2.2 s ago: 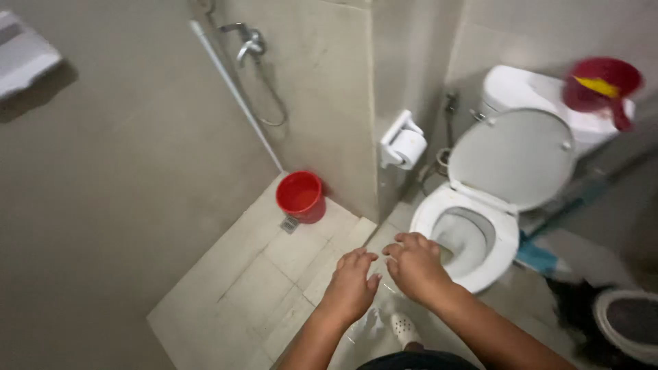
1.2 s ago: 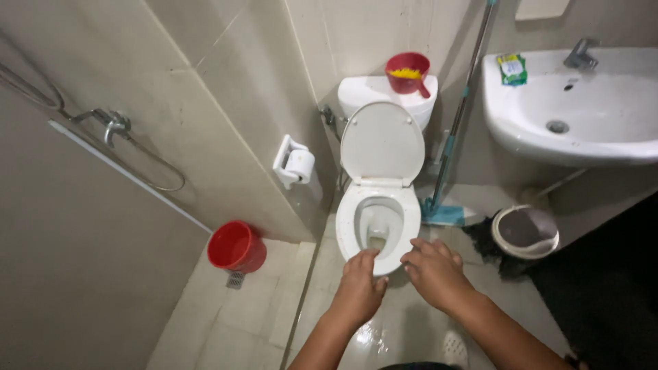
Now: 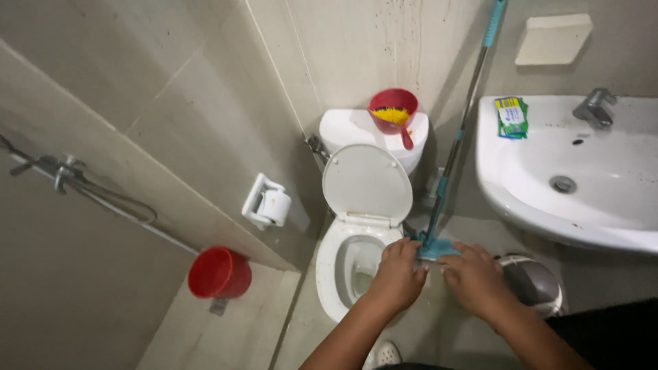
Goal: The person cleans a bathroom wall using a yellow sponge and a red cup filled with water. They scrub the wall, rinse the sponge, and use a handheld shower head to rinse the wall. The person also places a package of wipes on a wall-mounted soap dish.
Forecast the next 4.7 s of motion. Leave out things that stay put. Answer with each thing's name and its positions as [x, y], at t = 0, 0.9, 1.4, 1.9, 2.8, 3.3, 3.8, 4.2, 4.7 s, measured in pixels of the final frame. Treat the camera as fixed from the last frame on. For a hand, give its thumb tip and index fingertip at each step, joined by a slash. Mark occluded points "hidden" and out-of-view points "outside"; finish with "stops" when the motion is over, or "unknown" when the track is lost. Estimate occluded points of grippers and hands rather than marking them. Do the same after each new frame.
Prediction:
red plastic water dipper: [393, 112] [393, 112] [393, 112] [395, 95] [232, 265] [160, 363] [123, 364] [124, 311] [112, 278]
yellow and black scrub brush: [391, 114] [391, 114] [391, 114] [389, 88] [237, 263] [167, 356] [131, 364] [128, 313] [111, 284]
left hand: [424, 269]/[416, 242] [386, 164]/[378, 145] [372, 127]/[355, 118] [356, 137]/[338, 131] [239, 276]/[223, 270] [179, 369]/outside outside [120, 335]/[107, 332] [112, 308]/[109, 307]
right hand: [447, 275]/[441, 259] [413, 164]/[413, 155] [405, 104]/[416, 82] [404, 114]/[404, 99] [278, 275]/[265, 269] [209, 363]/[194, 360] outside [150, 323]/[154, 306] [127, 301]/[139, 285]

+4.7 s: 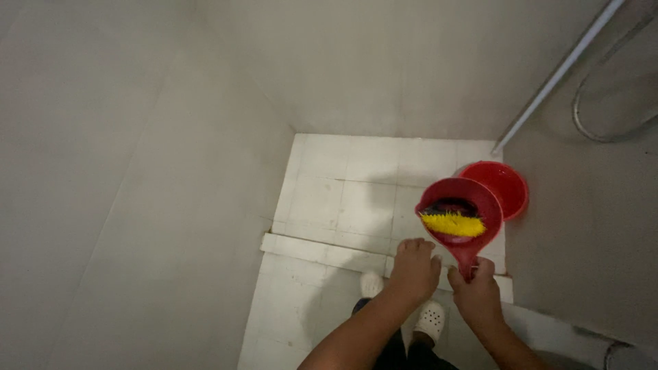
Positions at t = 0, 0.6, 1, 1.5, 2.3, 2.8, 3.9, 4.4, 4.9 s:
red plastic water dipper: [461, 214] [450, 77] [453, 55] [476, 55] [472, 122] [466, 159] [468, 186] [474, 194] [482, 130]
yellow and black scrub brush: [452, 218] [446, 90] [446, 67] [467, 60] [482, 109] [487, 148] [479, 172] [484, 170] [495, 132]
left hand: [438, 260]/[431, 245] [438, 182]/[445, 190] [427, 157]/[425, 166] [439, 157]/[430, 165] [452, 200]/[445, 203] [455, 219]/[451, 218] [456, 232]/[451, 219] [454, 229]/[447, 237] [461, 186]/[454, 198]
right hand: [451, 270]/[473, 266] [428, 198]/[443, 193] [443, 174]/[447, 171] [455, 163]/[478, 149] [471, 185]/[481, 186] [494, 206]/[500, 217] [493, 217]/[485, 217] [494, 214]/[484, 214] [521, 199]/[494, 202]

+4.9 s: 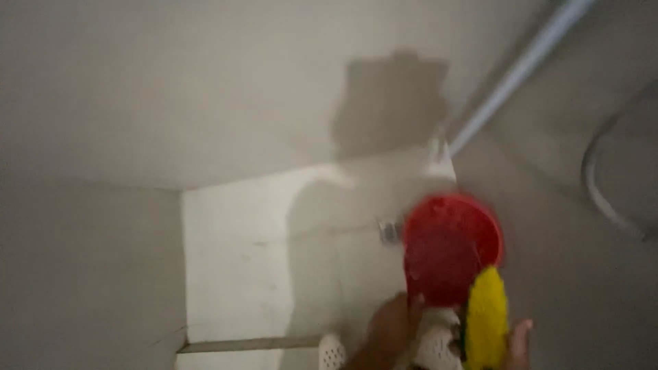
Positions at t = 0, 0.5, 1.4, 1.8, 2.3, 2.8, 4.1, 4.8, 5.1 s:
red plastic water dipper: [442, 265] [379, 236] outside outside outside outside outside outside outside
yellow and black scrub brush: [485, 318] [454, 231] outside outside outside outside outside outside outside
left hand: [422, 296]/[414, 307] [376, 316]/[357, 302] outside unknown
right hand: [532, 314]/[482, 301] [491, 206]/[441, 195] outside outside outside outside unknown

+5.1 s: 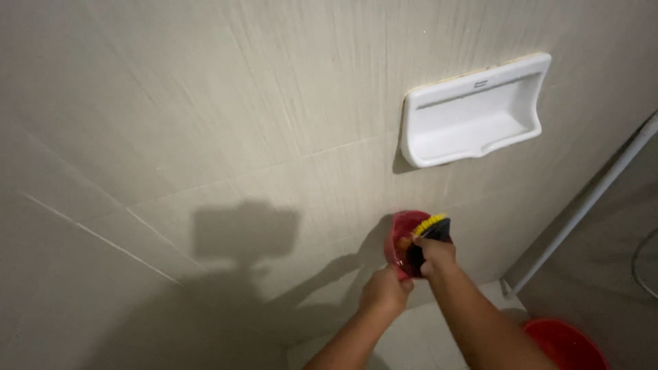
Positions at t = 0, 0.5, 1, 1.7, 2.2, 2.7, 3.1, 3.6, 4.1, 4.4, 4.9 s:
red plastic water dipper: [411, 243] [395, 267] [382, 268] [390, 265] [350, 272] [318, 298] [272, 336] outside outside outside [300, 366]
yellow and black scrub brush: [428, 242] [383, 191] [410, 210] [387, 245] [376, 188] [328, 269] [248, 256] outside [193, 349] [313, 369] [241, 213]
left hand: [411, 283]/[401, 278] [390, 302]/[387, 297] [370, 305]/[367, 301] [386, 300]/[379, 293] [345, 312]/[342, 304] [314, 346]/[308, 338] outside outside outside outside outside
right hand: [414, 237]/[424, 241] [374, 209]/[399, 181] [396, 223]/[420, 207] [384, 236]/[389, 236] [364, 196]/[381, 173] [319, 278]/[340, 257] [255, 284]/[257, 236] outside [221, 354]/[189, 326] [302, 364]/[309, 346] [254, 246]/[256, 194]

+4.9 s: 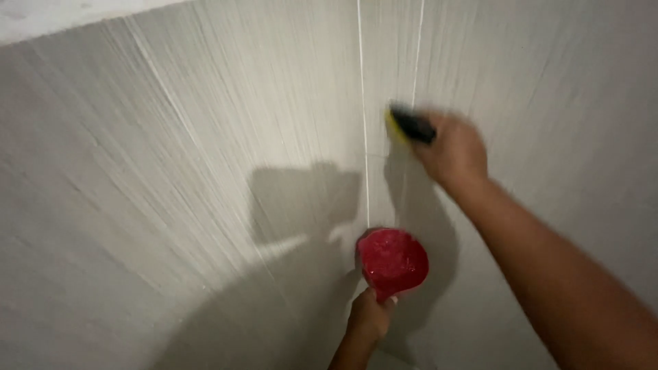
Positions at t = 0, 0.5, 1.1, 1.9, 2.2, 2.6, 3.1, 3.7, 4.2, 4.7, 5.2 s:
red plastic water dipper: [393, 261] [400, 269] [342, 266] [367, 268] [375, 267] [375, 265] [386, 266] [384, 267] [408, 268] [424, 269] [459, 281]
yellow and black scrub brush: [410, 125] [402, 187] [341, 222] [365, 78] [339, 168] [443, 65] [381, 281] [390, 72] [453, 141] [440, 154] [443, 272]
left hand: [394, 297]/[387, 295] [394, 301]/[391, 299] [340, 306]/[338, 299] [358, 301]/[360, 304] [364, 301]/[363, 306] [364, 300]/[364, 304] [379, 301]/[376, 301] [369, 300]/[369, 308] [390, 303]/[389, 310] [404, 301]/[401, 308] [444, 312]/[441, 315]
right hand: [414, 143]/[419, 117] [419, 205]/[408, 189] [350, 230]/[347, 210] [382, 106]/[377, 62] [365, 166]/[344, 150] [452, 89]/[464, 58] [376, 292]/[386, 280] [406, 91]/[398, 54] [471, 148]/[459, 128] [456, 165]/[440, 145] [455, 282]/[454, 272]

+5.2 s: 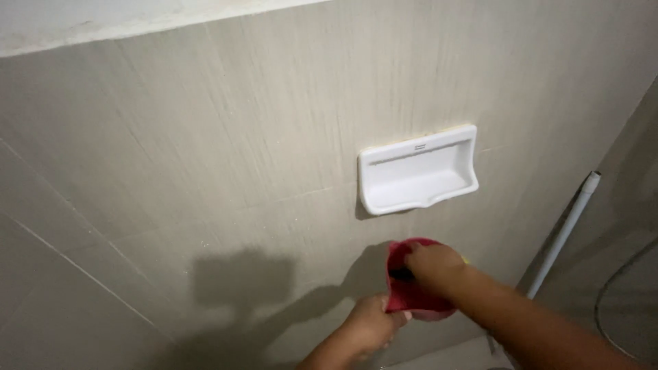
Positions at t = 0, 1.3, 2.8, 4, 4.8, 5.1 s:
red plastic water dipper: [422, 280] [421, 264] [399, 284] [426, 268] [454, 297] [488, 353]
yellow and black scrub brush: [407, 271] [447, 179] [444, 227] [453, 182] [507, 268] [509, 366]
left hand: [408, 315]/[406, 319] [409, 306]/[409, 307] [390, 319]/[389, 321] [416, 304]/[419, 304] [437, 329]/[427, 339] outside
right hand: [419, 281]/[419, 270] [455, 195]/[458, 180] [448, 224]/[445, 218] [446, 189]/[446, 180] [508, 260]/[529, 246] [516, 363]/[526, 358]

